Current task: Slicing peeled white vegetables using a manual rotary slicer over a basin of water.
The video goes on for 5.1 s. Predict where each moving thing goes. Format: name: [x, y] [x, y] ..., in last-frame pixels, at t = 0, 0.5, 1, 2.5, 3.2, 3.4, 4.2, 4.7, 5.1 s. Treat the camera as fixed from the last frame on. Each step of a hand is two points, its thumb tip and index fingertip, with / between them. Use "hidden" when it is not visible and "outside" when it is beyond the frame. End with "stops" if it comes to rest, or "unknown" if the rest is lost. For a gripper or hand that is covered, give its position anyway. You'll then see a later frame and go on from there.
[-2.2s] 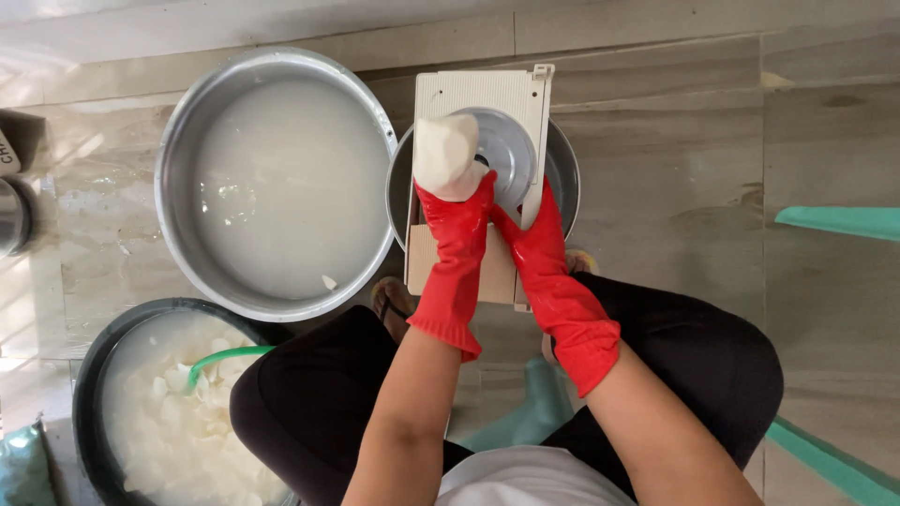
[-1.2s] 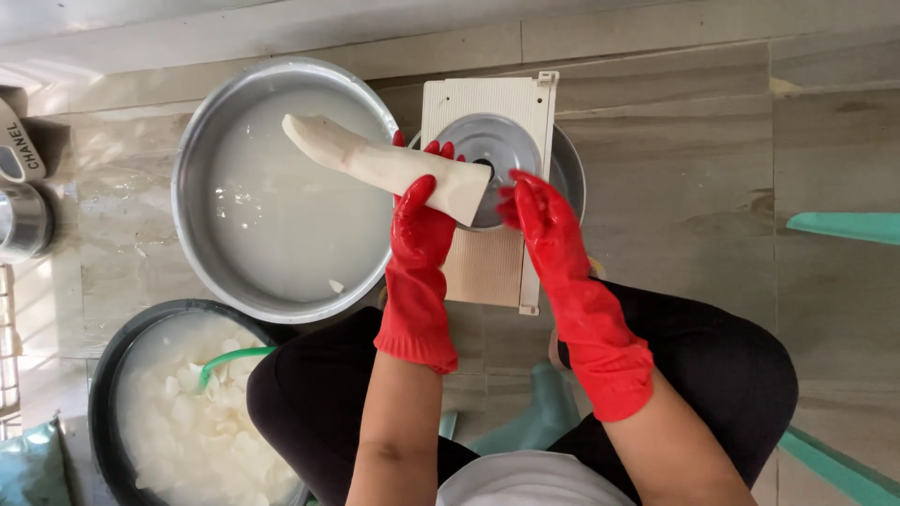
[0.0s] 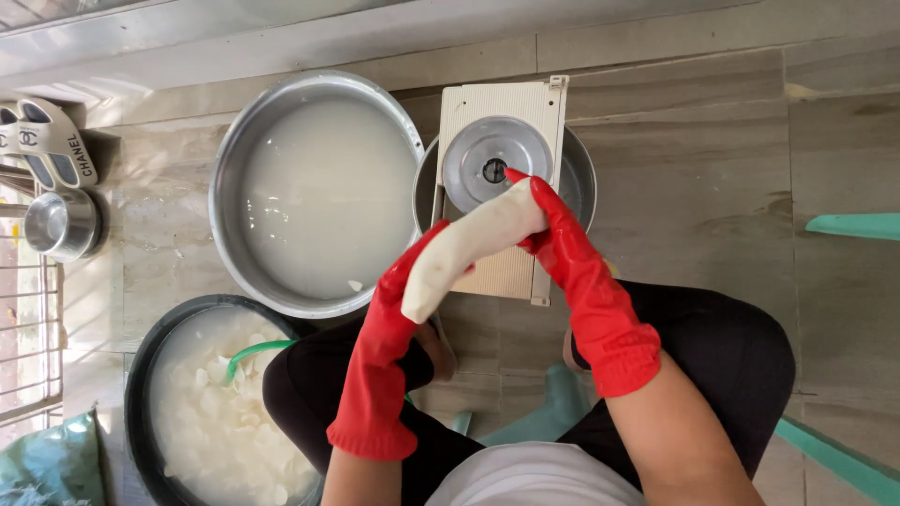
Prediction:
peeled white cassava root: [468, 242] [445, 267] [468, 280] [476, 279] [478, 228] [475, 259] [476, 252] [476, 262] [469, 229]
left hand: [452, 273]/[422, 209] [421, 305]/[443, 290] [476, 330]/[442, 281] [480, 308]/[450, 277] [481, 264]/[454, 235] [478, 294]/[449, 263] [481, 287]/[453, 257] [479, 295]/[451, 266] [429, 236]/[469, 237]
right hand: [534, 172]/[516, 179] [532, 170]/[528, 175] [505, 200]/[559, 180] [509, 204]/[560, 174] [507, 203]/[557, 173] [505, 202]/[557, 170] [508, 204]/[559, 173] [507, 204]/[557, 175] [527, 198]/[564, 172]

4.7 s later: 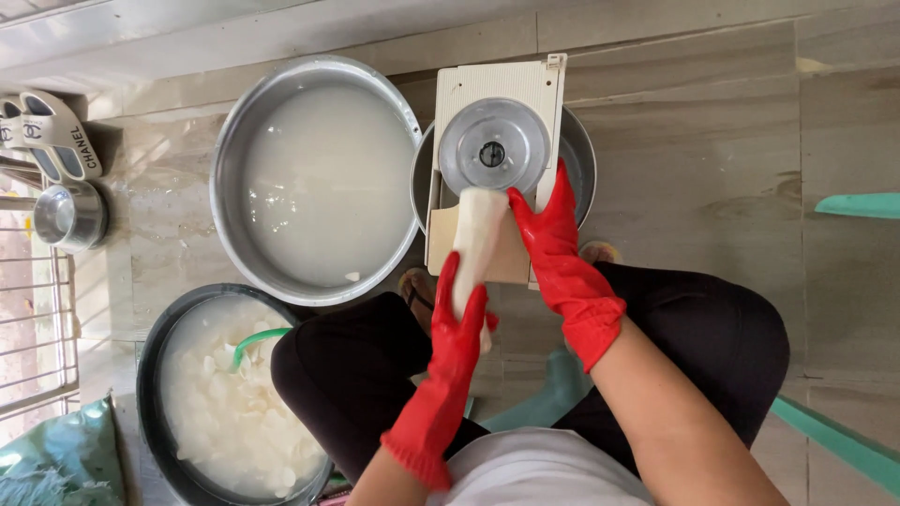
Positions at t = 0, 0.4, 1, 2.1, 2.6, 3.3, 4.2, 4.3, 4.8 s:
peeled white cassava root: [475, 249] [468, 215] [451, 187] [462, 171] [462, 152] [462, 167] [463, 186] [468, 147] [465, 154]
left hand: [478, 282]/[451, 253] [426, 223]/[468, 224] [488, 224]/[441, 176] [497, 190]/[487, 192] [497, 178]/[489, 178] [513, 181]/[480, 169] [502, 198]/[475, 176] [509, 189]/[480, 166] [508, 179]/[489, 181]
right hand: [508, 191]/[559, 160] [528, 184]/[566, 156] [513, 161]/[494, 165] [509, 180]/[559, 154] stops

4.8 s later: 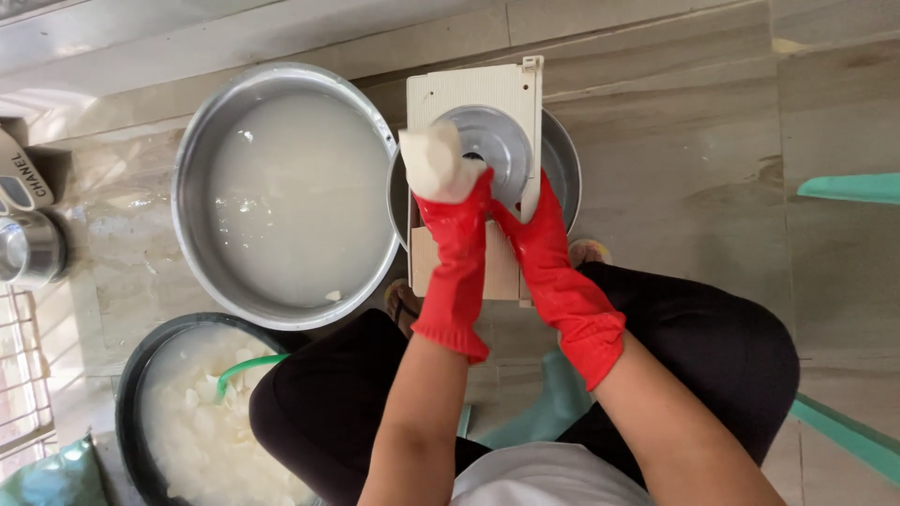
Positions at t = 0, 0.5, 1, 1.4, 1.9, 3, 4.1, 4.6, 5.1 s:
peeled white cassava root: [439, 163] [443, 179] [442, 195] [441, 252] [442, 257] [439, 251] [439, 249] [436, 257] [434, 257]
left hand: [485, 187]/[465, 189] [489, 222]/[456, 207] [464, 207]/[449, 208] [469, 247]/[458, 234] [470, 237]/[456, 225] [468, 233]/[458, 239] [475, 238]/[454, 236] [476, 252]/[465, 241] [471, 267]/[423, 255]

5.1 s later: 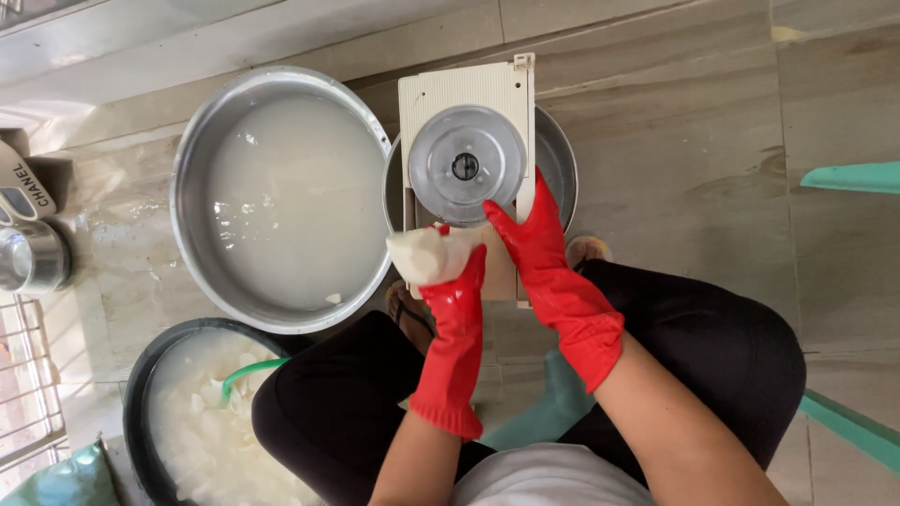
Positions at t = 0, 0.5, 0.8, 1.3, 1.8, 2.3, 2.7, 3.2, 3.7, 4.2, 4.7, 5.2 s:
peeled white cassava root: [433, 256] [404, 167] [395, 196] [463, 265] [455, 290] [456, 288] [456, 260] [455, 267] [459, 275] [457, 279] [457, 282] [458, 287]
left hand: [471, 265]/[422, 254] [453, 166]/[397, 158] [453, 217]/[394, 167] [395, 320]/[392, 319] [432, 333]/[442, 289] [466, 339]/[428, 298] [457, 299]/[434, 267] [462, 305]/[437, 275] [464, 313]/[440, 282] [461, 313]/[435, 283] [461, 318]/[437, 288] [462, 325]/[437, 294]
right hand: [476, 195]/[529, 157] [496, 190]/[537, 156] [501, 182]/[485, 179] [507, 199]/[486, 175] [519, 173]/[520, 147] [479, 195]/[533, 159] stops

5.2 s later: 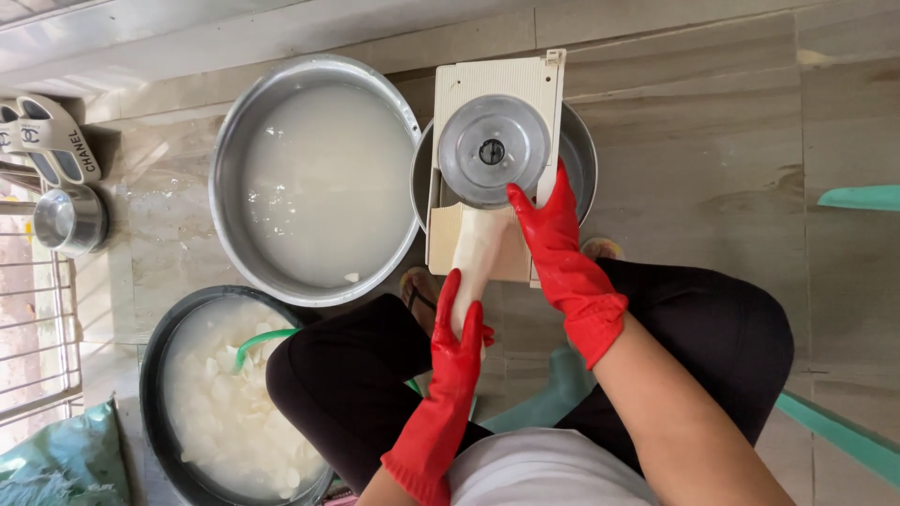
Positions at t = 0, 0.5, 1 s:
peeled white cassava root: [475, 261] [476, 260] [464, 220]
left hand: [476, 297]/[455, 268] [476, 294]/[454, 266] [427, 232]/[455, 218]
right hand: [508, 184]/[557, 154] [508, 184]/[557, 153] [531, 175]/[566, 146]

